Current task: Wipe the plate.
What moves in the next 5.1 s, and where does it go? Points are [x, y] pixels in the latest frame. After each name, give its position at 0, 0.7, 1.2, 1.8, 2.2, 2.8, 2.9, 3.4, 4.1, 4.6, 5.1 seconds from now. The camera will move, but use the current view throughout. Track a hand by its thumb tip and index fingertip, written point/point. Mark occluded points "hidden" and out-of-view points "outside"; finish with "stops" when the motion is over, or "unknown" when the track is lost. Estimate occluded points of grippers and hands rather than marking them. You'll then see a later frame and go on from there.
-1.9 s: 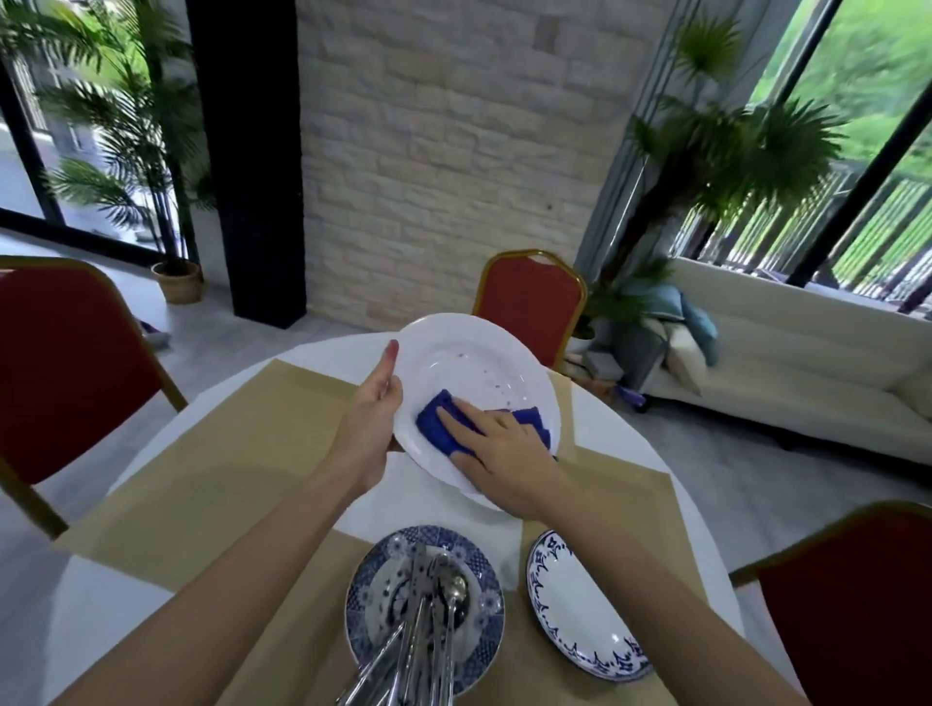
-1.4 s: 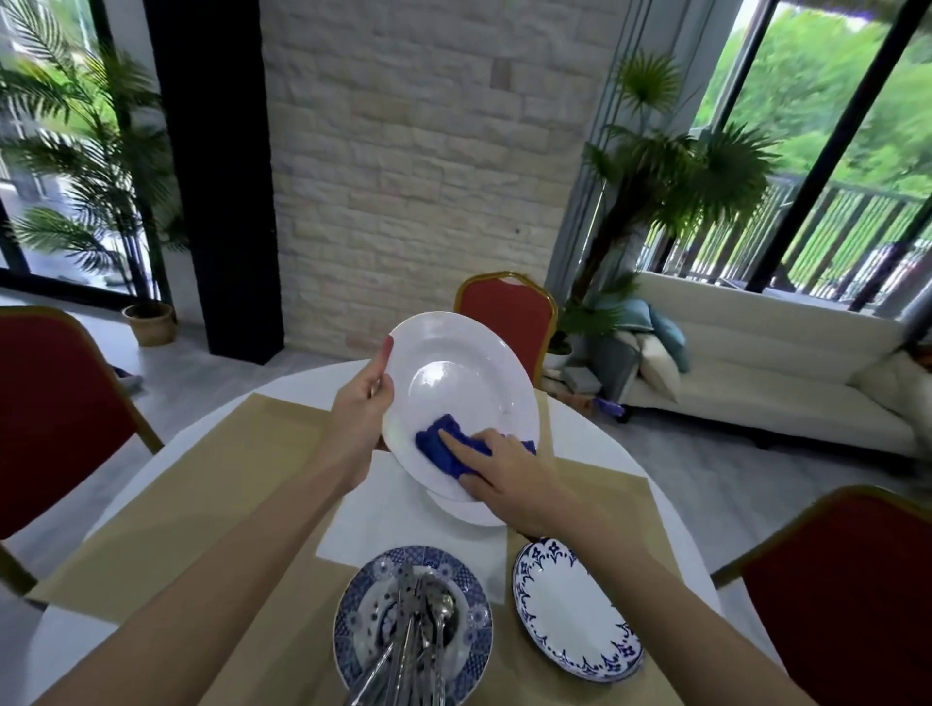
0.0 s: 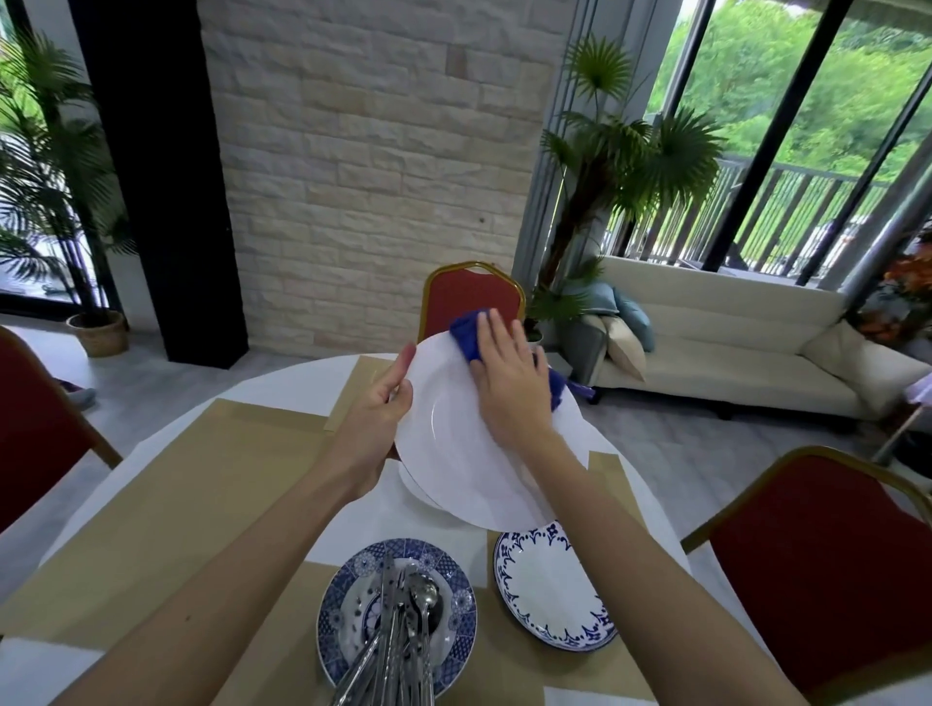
large white plate: [484, 432] [458, 399] [466, 372] [526, 437] [511, 432] [495, 423] [472, 401] [459, 375] [492, 404] [476, 436] [455, 402]
blue cloth: [488, 344] [535, 387] [543, 418] [514, 345] [485, 346] [496, 363] [517, 378] [526, 396] [532, 332] [480, 334] [484, 393]
left hand: [408, 377]/[411, 342] [391, 356]/[391, 318] [419, 350]/[395, 321] [449, 378]/[452, 337] [444, 376]/[446, 335] [429, 367]/[432, 333] [411, 355]/[409, 321] [386, 321]/[395, 324] [439, 352]/[450, 315] [426, 360]/[442, 333] [403, 369]/[404, 331]
right hand: [480, 358]/[486, 315] [535, 406]/[538, 377] [532, 396]/[556, 375] [498, 349]/[524, 308] [481, 369]/[489, 327] [500, 383]/[501, 352] [522, 395]/[520, 362] [493, 396]/[493, 385] [528, 349]/[531, 319] [483, 346]/[477, 318] [481, 409]/[480, 380]

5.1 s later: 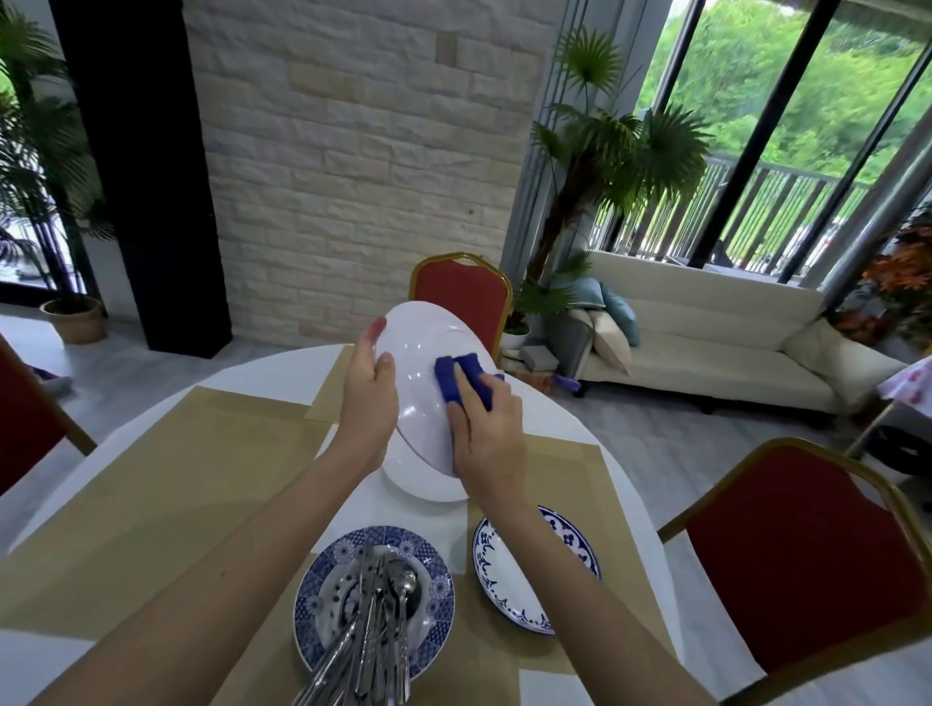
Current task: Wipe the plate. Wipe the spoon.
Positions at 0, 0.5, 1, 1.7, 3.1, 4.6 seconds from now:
large white plate: [434, 389] [430, 359] [464, 420] [436, 446] [292, 470] [290, 482]
blue cloth: [463, 380] [461, 390] [492, 338] [490, 445] [378, 498] [472, 504]
left hand: [381, 355]/[384, 316] [370, 355]/[356, 314] [395, 346]/[414, 322] [401, 460]/[449, 420] [247, 518]/[229, 499] [368, 557]/[382, 566]
right hand: [460, 395]/[460, 367] [449, 413]/[454, 378] [499, 340]/[494, 320] [473, 401]/[471, 429] [367, 484]/[372, 482] [465, 478]/[490, 449]

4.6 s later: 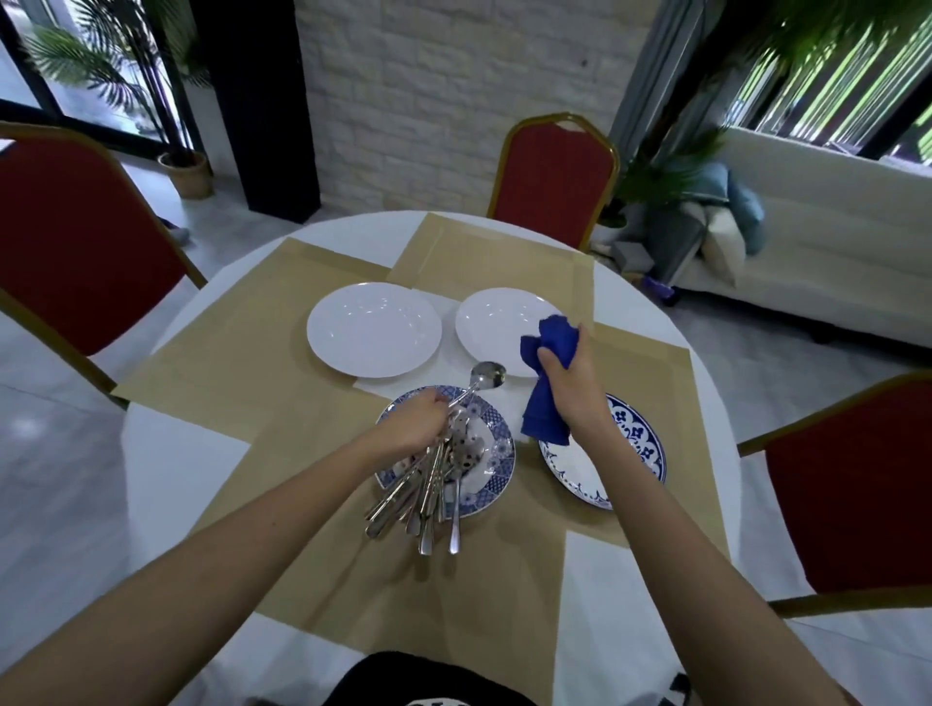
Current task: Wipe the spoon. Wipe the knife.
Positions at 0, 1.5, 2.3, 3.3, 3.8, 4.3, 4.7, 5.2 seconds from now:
blue cloth: [548, 376] [604, 303] [537, 319] [514, 477] [519, 471] stops
metal spoon: [469, 390] [502, 320] [504, 351] [365, 358] stops
left hand: [442, 403]/[454, 414] [483, 339]/[497, 354] [490, 356]/[503, 386] [360, 368]/[357, 376] [437, 458]/[435, 461] [454, 492]/[432, 499] [456, 488]/[449, 468] [452, 488]/[443, 476]
right hand: [544, 348]/[575, 324] [604, 277]/[613, 253] [528, 333]/[524, 303] [508, 458]/[501, 453] [515, 455]/[512, 451] [513, 456]/[511, 455] [513, 453]/[510, 455] [516, 450]/[516, 439]

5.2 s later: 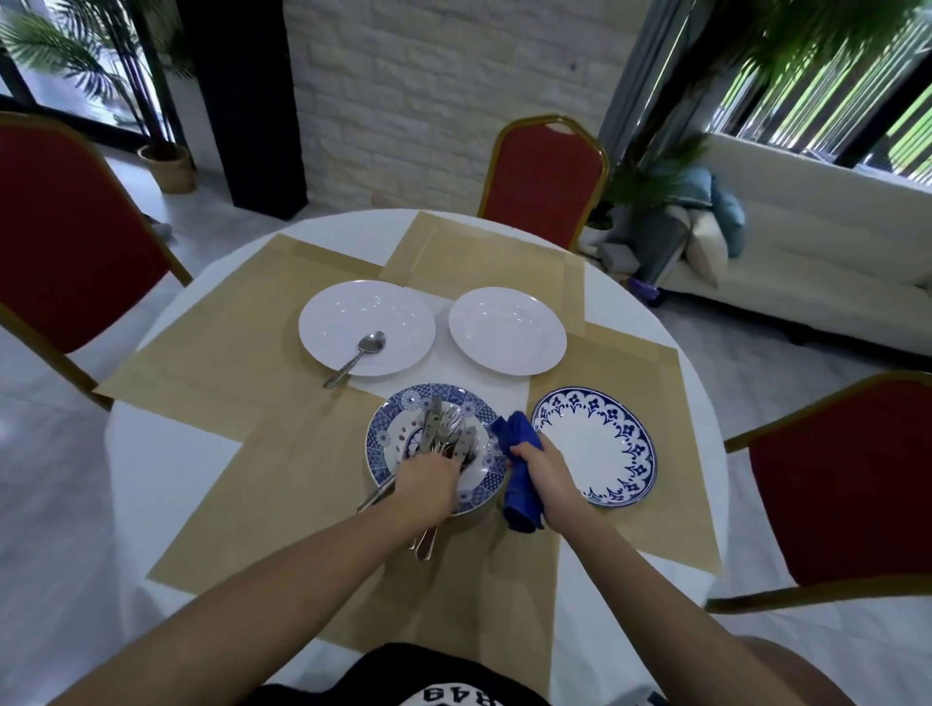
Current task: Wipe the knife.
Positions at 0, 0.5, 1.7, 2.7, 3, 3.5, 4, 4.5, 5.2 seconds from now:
blue cloth: [520, 470] [570, 348] [585, 347] [527, 395] [491, 420] [511, 413] [513, 431] [510, 442] [531, 468]
metal table knife: [428, 441] [463, 335] [479, 351] [451, 342] [441, 334] [453, 345] [436, 361] [393, 371] [359, 370]
left hand: [447, 487]/[438, 475] [464, 338]/[459, 372] [471, 357]/[484, 394] [450, 352]/[463, 359] [444, 337]/[457, 340] [456, 346]/[471, 353] [448, 371]/[468, 369] [395, 370]/[411, 367] [369, 375]/[378, 376]
right hand: [511, 449]/[511, 438] [572, 330]/[578, 309] [579, 329]/[588, 313] [516, 381]/[509, 358] [483, 418]/[477, 386] [502, 404]/[503, 376] [499, 413]/[494, 408] [504, 406]/[494, 420] [533, 446]/[522, 433]

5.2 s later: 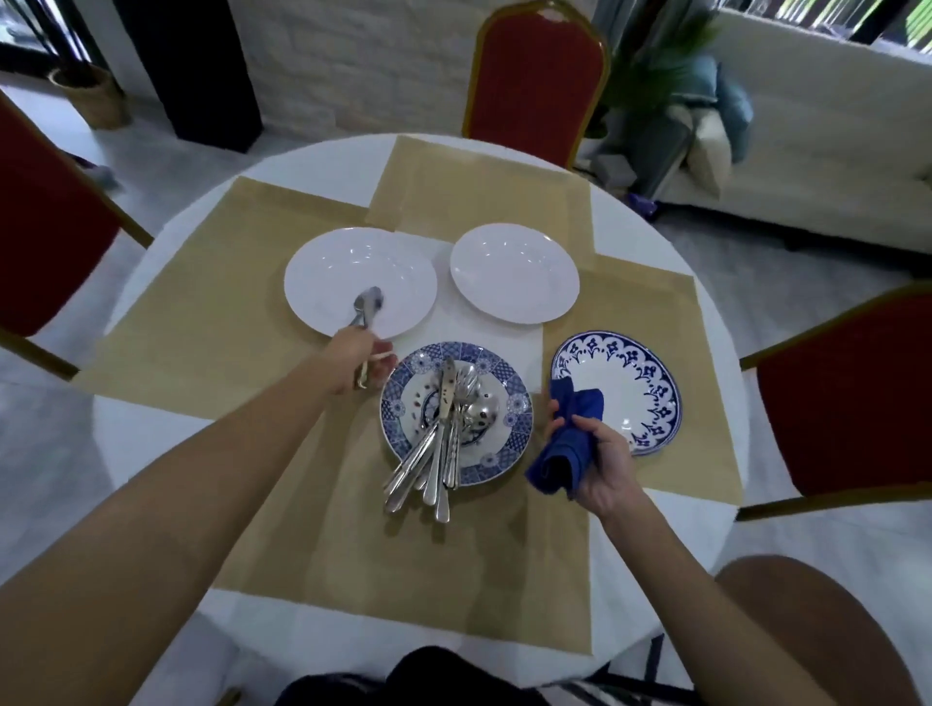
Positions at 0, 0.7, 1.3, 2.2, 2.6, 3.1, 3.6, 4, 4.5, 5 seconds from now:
blue cloth: [565, 438] [548, 478] [528, 470] [551, 394] [503, 339] [622, 260] [570, 278] [626, 292] [574, 370] [557, 362]
metal table knife: [363, 341] [368, 304] stops
metal table knife: hidden hidden hidden [469, 393] [490, 354] [501, 328] [521, 326] [501, 325] [447, 314] [447, 327]
left hand: [373, 344]/[383, 344] [394, 347]/[382, 327] [432, 455]/[425, 451] [454, 408]/[463, 423] [469, 370]/[486, 392] [471, 338]/[501, 358] [501, 336]/[518, 353] [481, 348]/[498, 364] [445, 314]/[458, 324] [453, 313]/[460, 323]
right hand: [570, 419]/[548, 397] [540, 446]/[530, 450] [521, 416]/[506, 436] [555, 361]/[557, 340] [495, 354]/[489, 323] [632, 227]/[626, 211] [564, 288]/[559, 270] [631, 260]/[625, 245] [568, 341]/[552, 338] [553, 333]/[539, 336]

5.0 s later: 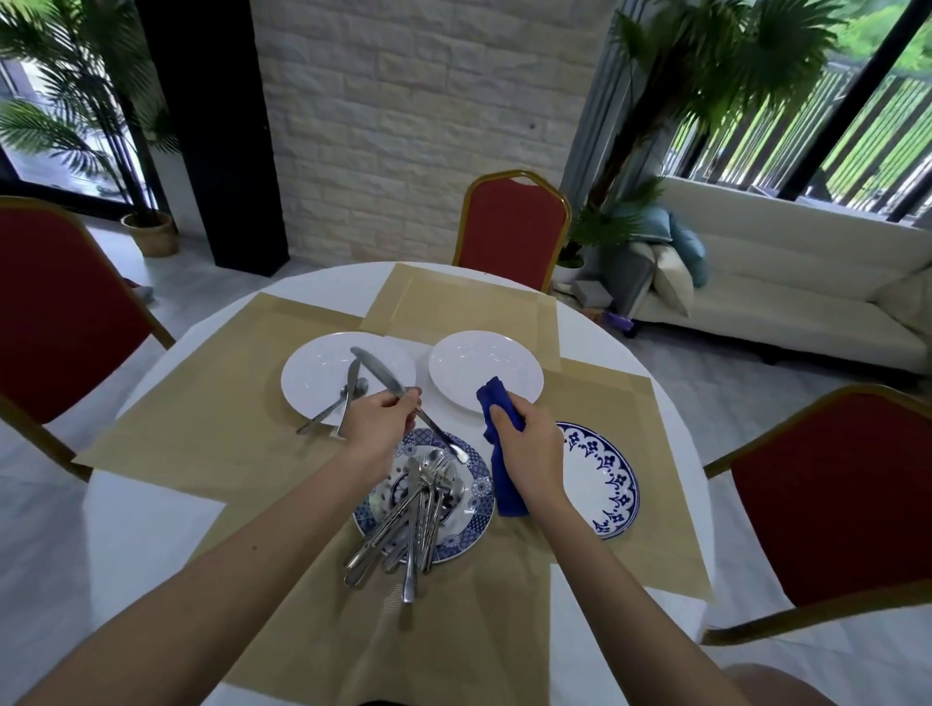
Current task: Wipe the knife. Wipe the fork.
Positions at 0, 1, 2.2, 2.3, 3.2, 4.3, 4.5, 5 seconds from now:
blue cloth: [502, 434] [509, 460] [475, 493] [472, 493] [505, 505] [556, 611] [574, 624] [508, 469]
metal table knife: [409, 403] [439, 393] [349, 416] [354, 413] [361, 408] [362, 400] stops
metal fork: hidden hidden hidden hidden [472, 484] [475, 495] [458, 496] [455, 470]
left hand: [414, 391]/[420, 400] [454, 401]/[461, 394] [359, 420]/[365, 423] [358, 415]/[364, 410] [357, 433]/[353, 419] [507, 515]/[516, 515] [502, 508]/[512, 524] [443, 481]/[460, 479]
right hand: [497, 408]/[487, 412] [499, 420]/[497, 426] [469, 463]/[465, 471] [464, 462]/[458, 476] [500, 487]/[496, 459] [551, 613]/[553, 588] [552, 592]/[560, 577] [491, 444]/[500, 428]

